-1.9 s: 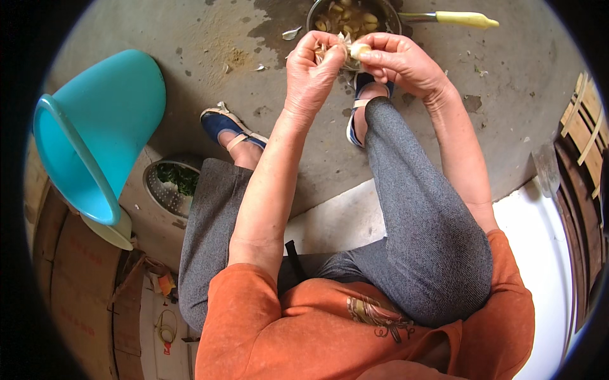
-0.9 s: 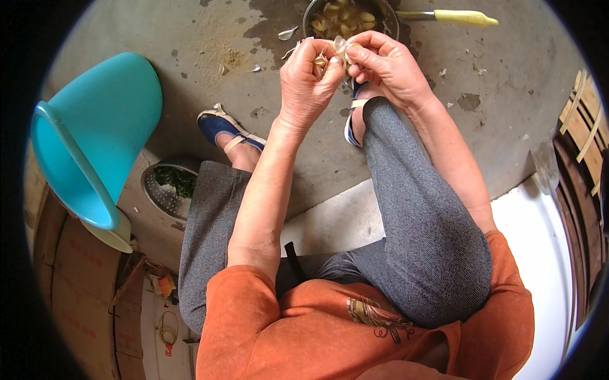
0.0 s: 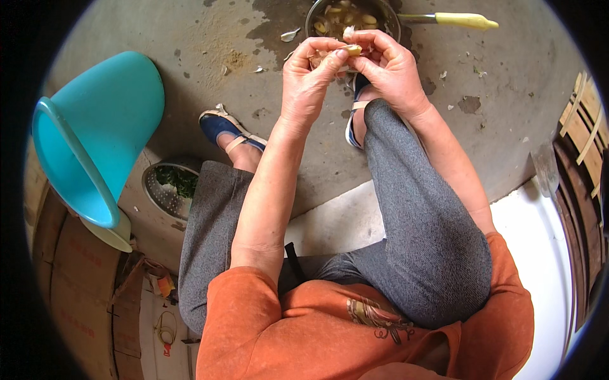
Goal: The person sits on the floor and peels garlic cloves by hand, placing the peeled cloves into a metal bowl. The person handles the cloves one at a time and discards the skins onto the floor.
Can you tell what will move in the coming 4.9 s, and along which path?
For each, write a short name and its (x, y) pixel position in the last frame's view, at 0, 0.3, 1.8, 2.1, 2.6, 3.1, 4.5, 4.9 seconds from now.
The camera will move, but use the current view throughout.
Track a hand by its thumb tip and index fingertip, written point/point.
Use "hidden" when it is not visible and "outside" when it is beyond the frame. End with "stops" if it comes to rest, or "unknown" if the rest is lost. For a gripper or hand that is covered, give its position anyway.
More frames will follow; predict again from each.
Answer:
garlic clove: (353, 49) (356, 49) (358, 53) (354, 54) (356, 51) (340, 48) (359, 51) (360, 43)
bunch of garlic skins: (319, 57) (322, 59) (326, 59) (327, 58) (330, 58) (327, 68) (328, 62) (305, 54)
left hand: (344, 52)/(342, 48) (343, 52)/(343, 49) (357, 57)/(353, 48) (348, 50)/(346, 48) (358, 56)/(350, 46) (322, 40)/(328, 43) (349, 57)/(346, 54) (300, 52)/(305, 43)
right hand: (352, 57)/(348, 36) (355, 54)/(352, 32) (358, 59)/(354, 30) (353, 60)/(352, 32) (356, 58)/(355, 29) (361, 50)/(356, 37) (358, 53)/(353, 41) (368, 46)/(356, 44)

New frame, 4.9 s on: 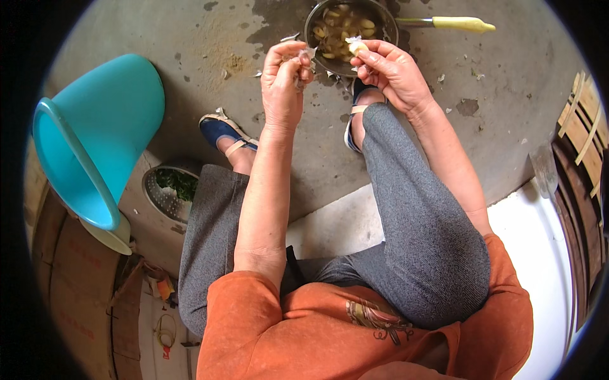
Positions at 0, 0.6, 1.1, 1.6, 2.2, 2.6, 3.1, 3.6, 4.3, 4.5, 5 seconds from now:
bunch of garlic skins: (304, 59) (323, 63) (280, 69) hidden hidden hidden hidden hidden hidden hidden hidden
left hand: (299, 57)/(304, 48) (328, 50)/(327, 48) (270, 62)/(275, 54) unknown
right hand: (366, 51)/(355, 49) (358, 54)/(347, 54) (368, 42)/(361, 38) (343, 58)/(344, 42) (383, 32)/(387, 22) unknown

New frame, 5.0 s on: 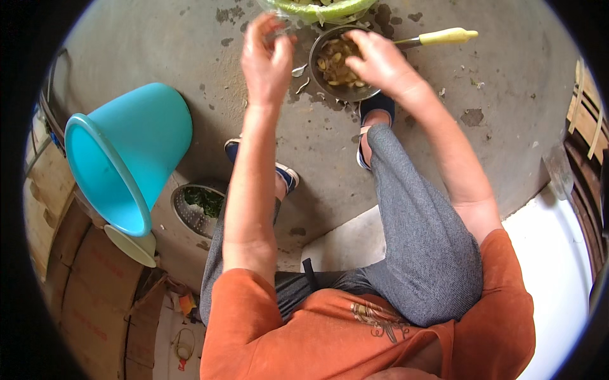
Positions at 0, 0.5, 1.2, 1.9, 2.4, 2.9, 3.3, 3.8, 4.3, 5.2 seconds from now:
handful of garlic cloves: (338, 65) (327, 65) (332, 70) (332, 53) stops
left hand: (280, 37)/(277, 17) (299, 73)/(306, 62) (306, 74)/(301, 61) (305, 80)/(304, 69) (338, 71)/(329, 58) (330, 67)/(327, 60) (339, 75)/(336, 67) (340, 77)/(336, 74) (327, 67)/(332, 69) (310, 85)/(310, 78)
right hand: (348, 55)/(349, 35) (327, 40)/(321, 51) (332, 60)/(333, 57) (324, 84)/(323, 73) (347, 56)/(337, 57) (352, 57)/(342, 61) (348, 63)/(342, 64) (348, 67)/(345, 69) (340, 73)/(335, 57) (358, 55)/(341, 63)

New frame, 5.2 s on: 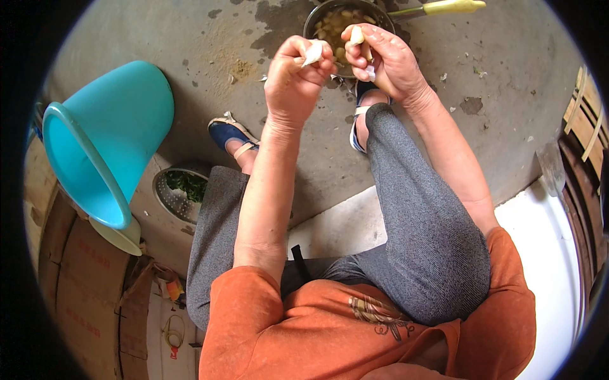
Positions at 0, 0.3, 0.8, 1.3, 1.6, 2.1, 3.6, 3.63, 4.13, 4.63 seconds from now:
garlic clove: (357, 36) (346, 45) (342, 50) (348, 43) (344, 49) (346, 42) (357, 37) (356, 36) hidden hidden
bunch of garlic skins: (313, 53) (315, 54) (313, 49) (311, 44) (316, 44) (324, 45) (308, 68) (307, 70) (294, 73) (304, 60)
handful of garlic cloves: (339, 28) (339, 28) (339, 28) (339, 28) (339, 28) (339, 28) (339, 28) (339, 28) (331, 37) (332, 42)
left hand: (311, 56)/(312, 49) (325, 51)/(328, 42) (332, 46)/(331, 44) (326, 41)/(321, 31) (339, 49)/(337, 46) (313, 45)/(314, 41) (300, 55)/(303, 47) (297, 54)/(302, 48) (292, 55)/(286, 58) (298, 47)/(300, 38)
right hand: (368, 28)/(347, 35) (348, 47)/(337, 42) (344, 54)/(334, 43) (351, 46)/(339, 40) (346, 54)/(338, 46) (355, 38)/(344, 34) (365, 34)/(354, 31) (364, 33)/(354, 30) (337, 38)/(350, 12) (331, 18)/(320, 28)

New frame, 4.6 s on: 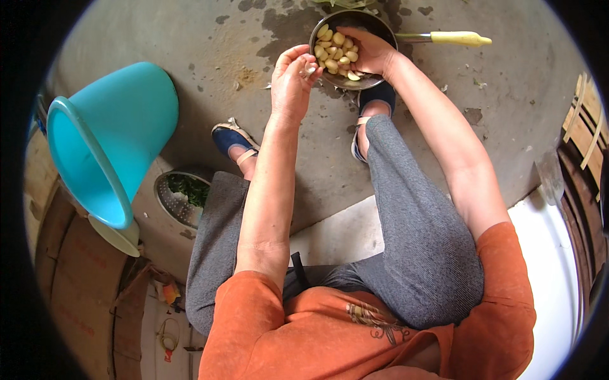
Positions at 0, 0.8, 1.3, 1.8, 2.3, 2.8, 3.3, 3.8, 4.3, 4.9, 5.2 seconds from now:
garlic clove: hidden hidden hidden hidden hidden (340, 43) (345, 53) (346, 61) (351, 57) (344, 64) (344, 66)
bunch of garlic skins: (308, 69) (333, 66) (306, 53) (312, 62) (329, 47) hidden hidden hidden (325, 84) hidden hidden
handful of garlic cloves: (337, 52) (356, 45) (342, 47) (333, 57) (352, 59) (347, 37) stops
left hand: (303, 56)/(306, 47) (348, 65)/(340, 54) (296, 53)/(301, 55) (304, 58)/(306, 62) (324, 54)/(326, 49) (338, 44)/(334, 38) (342, 55)/(340, 47) (341, 65)/(339, 61) (325, 61)/(330, 61) (339, 67)/(336, 60) (331, 63)/(334, 61)
right hand: (336, 29)/(325, 37) (375, 28)/(348, 30) (373, 33)/(363, 29) (328, 36)/(323, 47) (364, 27)/(341, 36) (357, 36)/(344, 39) (349, 62)/(336, 54) (349, 71)/(344, 52) (353, 65)/(342, 53) (351, 70)/(341, 56) (345, 71)/(340, 56)

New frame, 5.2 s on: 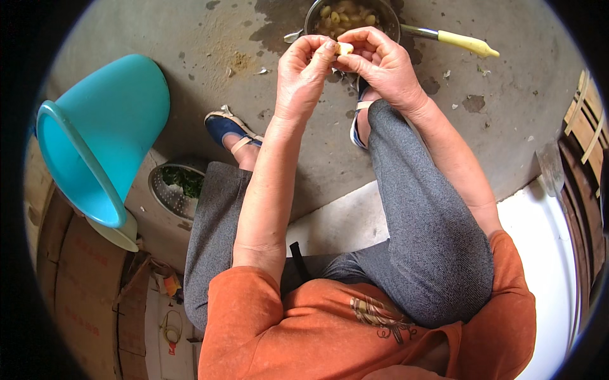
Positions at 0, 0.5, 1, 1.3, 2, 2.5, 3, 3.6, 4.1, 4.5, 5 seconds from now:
garlic clove: (344, 48) (355, 49) (351, 45) (346, 47) (350, 46) (351, 43) (351, 42) (353, 42) (354, 44) outside hidden
bunch of garlic skins: hidden hidden hidden hidden hidden (324, 55) (333, 73) (334, 71) (319, 76) (309, 79) (315, 76)
handful of garlic cloves: (347, 17) (347, 17) (347, 17) (347, 17) (347, 17) (347, 17) (347, 17) (347, 17) (347, 17) (347, 17) (329, 29)
left hand: (331, 45)/(334, 43) (336, 49)/(337, 37) (343, 51)/(341, 46) (348, 52)/(342, 46) (330, 49)/(328, 41) (318, 43)/(320, 43) (328, 41)/(328, 43) (327, 40)/(329, 40) (323, 45)/(322, 49) (290, 51)/(292, 50) (306, 56)/(308, 47)
right hand: (345, 53)/(340, 38) (351, 52)/(342, 40) (352, 51)/(344, 38) (348, 57)/(339, 44) (352, 52)/(341, 42) (358, 46)/(343, 41) (359, 43)/(352, 37) (365, 43)/(354, 40) (360, 43)/(357, 37) outside (335, 45)/(331, 11)

